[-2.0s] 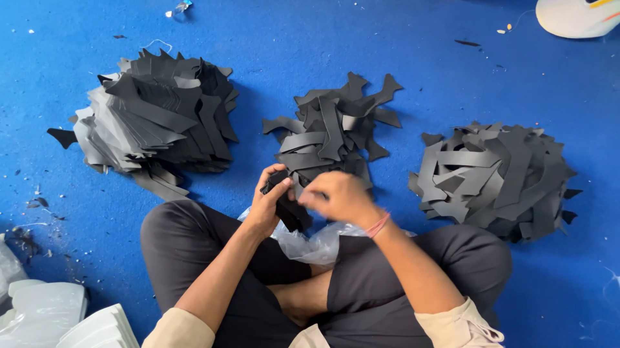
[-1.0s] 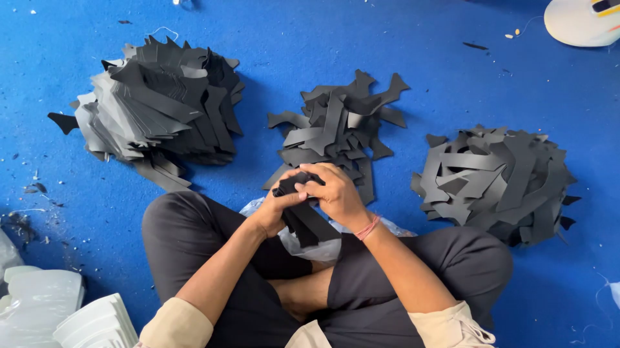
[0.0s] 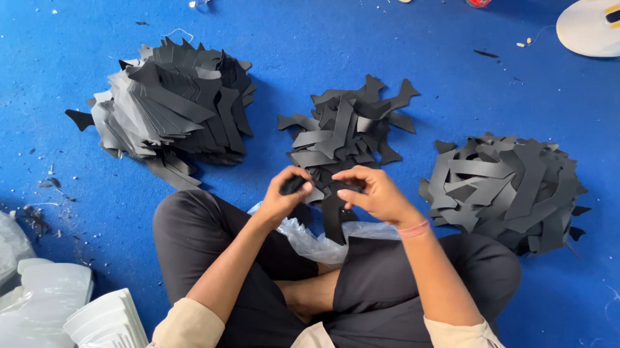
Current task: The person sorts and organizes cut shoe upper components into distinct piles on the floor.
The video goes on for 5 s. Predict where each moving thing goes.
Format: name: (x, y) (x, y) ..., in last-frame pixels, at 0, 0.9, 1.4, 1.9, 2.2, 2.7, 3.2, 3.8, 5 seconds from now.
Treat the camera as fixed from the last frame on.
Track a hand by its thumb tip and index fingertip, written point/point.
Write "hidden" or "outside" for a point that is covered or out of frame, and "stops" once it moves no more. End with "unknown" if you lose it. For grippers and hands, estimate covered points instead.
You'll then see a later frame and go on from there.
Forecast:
stack of black shoe upper pieces: (297, 196) (296, 199) (284, 193) (278, 190) (281, 190) (279, 187) (274, 188) (300, 198) (294, 201)
black shoe upper piece: (333, 206) (486, 143) hidden hidden hidden hidden hidden hidden hidden
black shoe upper piece: hidden hidden hidden hidden hidden hidden hidden (375, 199) (327, 189)
left hand: (312, 188)/(308, 182) (290, 184)/(287, 164) (261, 160)/(271, 152) (272, 167)/(264, 150) (271, 165)/(261, 149) (264, 161)/(262, 153) (274, 164)/(262, 152) (307, 186)/(309, 175) (303, 191)/(295, 175)
right hand: (341, 194)/(335, 179) (467, 149)/(487, 134) (339, 191)/(355, 181) (309, 209)/(310, 185) (353, 167)/(353, 166) (543, 164)/(586, 151) (354, 192)/(372, 156) (363, 179)/(358, 176) (325, 200)/(327, 199)

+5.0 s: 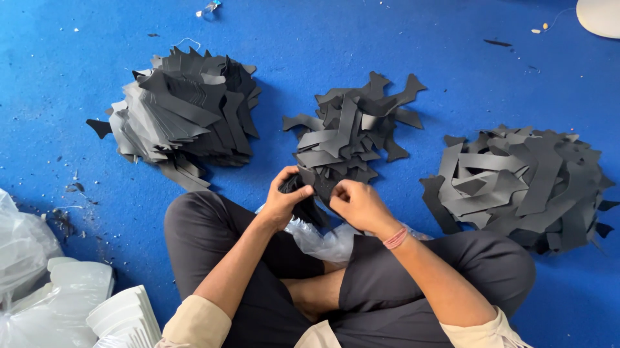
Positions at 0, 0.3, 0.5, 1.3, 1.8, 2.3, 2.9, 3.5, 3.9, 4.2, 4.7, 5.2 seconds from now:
stack of black shoe upper pieces: (302, 201) (301, 203) (298, 205) (313, 208) (319, 208) (320, 213) (312, 217) (310, 197) (303, 195) stops
black shoe upper piece: (329, 189) (436, 122) (570, 150) (562, 168) stops
black shoe upper piece: hidden hidden hidden (357, 188) (352, 216) (327, 222) (324, 216) (417, 166) hidden hidden hidden hidden
left hand: (311, 191)/(303, 174) (302, 188)/(292, 169) (288, 189)/(291, 150) (314, 194)/(315, 186) (329, 205)/(330, 179) (331, 211)/(329, 180) (321, 205)/(324, 184) (317, 188)/(310, 181) (292, 181)/(290, 151) (303, 179)/(302, 157) (281, 165)/(288, 164) (289, 170)/(287, 157)
right hand: (332, 198)/(335, 198) (459, 141)/(458, 148) (556, 170)/(561, 169) (364, 177)/(379, 158) (350, 191)/(348, 185) (326, 201)/(330, 197) (330, 203)/(336, 201) (424, 152)/(433, 150) (417, 160)/(422, 155) (356, 194)/(347, 177) (362, 205)/(362, 190) (381, 189)/(378, 189)

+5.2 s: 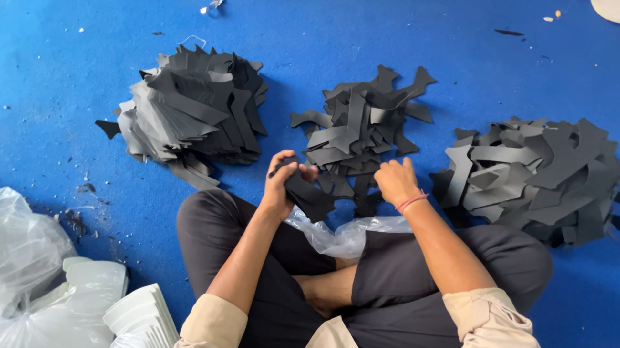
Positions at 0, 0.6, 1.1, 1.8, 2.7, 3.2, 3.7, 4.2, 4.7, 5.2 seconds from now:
stack of black shoe upper pieces: (304, 192) (310, 190) (313, 191) (308, 193) (282, 169) (177, 117) (167, 108) (161, 114) stops
bundle of black shoe upper pieces: hidden hidden hidden hidden (345, 165) (360, 173) (367, 169) (317, 185) (271, 166) (277, 170)
black shoe upper piece: hidden hidden hidden hidden hidden hidden hidden hidden (308, 173) (354, 187)
left hand: (294, 165)/(291, 153) (308, 179)/(310, 160) (315, 180)/(308, 166) (305, 169)/(305, 154) (293, 167)/(282, 150) (191, 128)/(144, 103) (227, 127)/(204, 92) (313, 175)/(323, 170) (247, 147)/(272, 137) (266, 151)/(267, 131)
right hand: (387, 183)/(384, 183) (330, 209)/(331, 201) (313, 220)/(325, 177) (309, 217)/(322, 182) (344, 173)/(350, 166) (356, 168)/(362, 162) (368, 166)/(375, 159) (326, 189)/(319, 183) (292, 179)/(311, 157) (361, 202)/(362, 180)

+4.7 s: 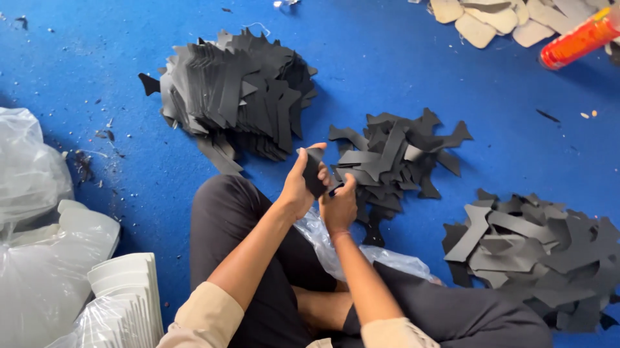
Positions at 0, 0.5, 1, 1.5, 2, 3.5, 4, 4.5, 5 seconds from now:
bundle of black shoe upper pieces: (314, 172) (320, 178) (354, 204) (348, 206) (351, 197) (341, 200) (352, 197) (354, 195) (348, 202)
black shoe upper piece: (337, 189) (386, 215) (371, 216) (458, 208) hidden hidden hidden hidden hidden
left hand: (299, 148)/(321, 145) (317, 157)/(320, 138) (368, 223)/(374, 187) (358, 197)/(356, 183) (350, 180)/(358, 178) (353, 190)/(353, 176) (369, 208)/(360, 187) (372, 198)/(361, 194) (362, 211)/(355, 191)
right hand: (320, 189)/(345, 174) (390, 233)/(395, 212) (363, 232)/(373, 216) (457, 216)/(469, 221) (434, 207)/(443, 202) (380, 195)/(380, 204) (376, 204)/(372, 206) (379, 204)/(379, 206) (378, 207)/(383, 207)

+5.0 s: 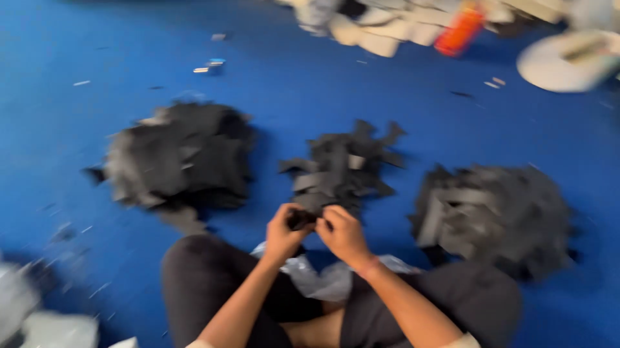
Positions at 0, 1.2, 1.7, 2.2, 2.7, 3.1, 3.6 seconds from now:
bundle of black shoe upper pieces: (297, 221) (279, 230) (279, 227) (286, 222) (288, 222) (276, 218) (284, 221)
black shoe upper piece: hidden (326, 209) (317, 223) (310, 206) (300, 224) (500, 141) hidden
left hand: (313, 226)/(301, 210) (270, 198)/(276, 187) (278, 200)/(275, 185) (288, 202)/(283, 194) (281, 205)/(281, 185) (257, 192)/(263, 187) (284, 202)/(275, 186)
right hand: (321, 218)/(325, 217) (335, 224)/(329, 206) (340, 231)/(336, 219) (329, 223)/(328, 223) (325, 241)/(324, 239) (509, 176)/(509, 178) (347, 222)/(341, 219)

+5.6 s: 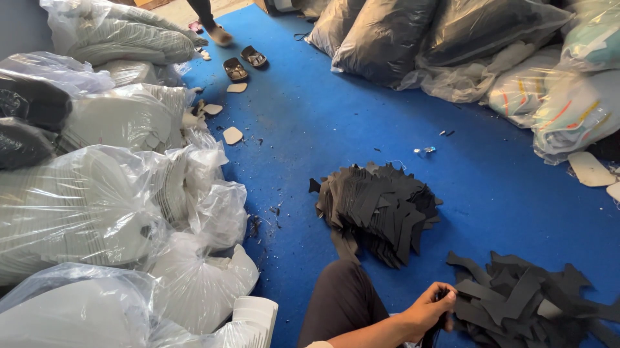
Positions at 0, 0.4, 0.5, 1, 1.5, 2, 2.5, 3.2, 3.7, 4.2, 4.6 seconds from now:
bundle of black shoe upper pieces: (436, 314) (430, 325) (423, 325) (430, 328) (433, 320) (441, 329) (435, 325) (440, 330) (447, 330) (433, 331) (428, 328)
black shoe upper piece: hidden hidden outside (506, 341) (485, 341) (465, 328) (452, 332) outside outside hidden hidden
left hand: (453, 293)/(455, 293) (447, 297)/(450, 296) (443, 299)/(444, 297) (449, 319)/(448, 303) (452, 316)/(448, 295) (451, 309)/(454, 293) (445, 301)/(450, 291) (453, 318)/(455, 300) (465, 340)/(469, 327) (447, 298)/(458, 302) (447, 303)/(448, 292)

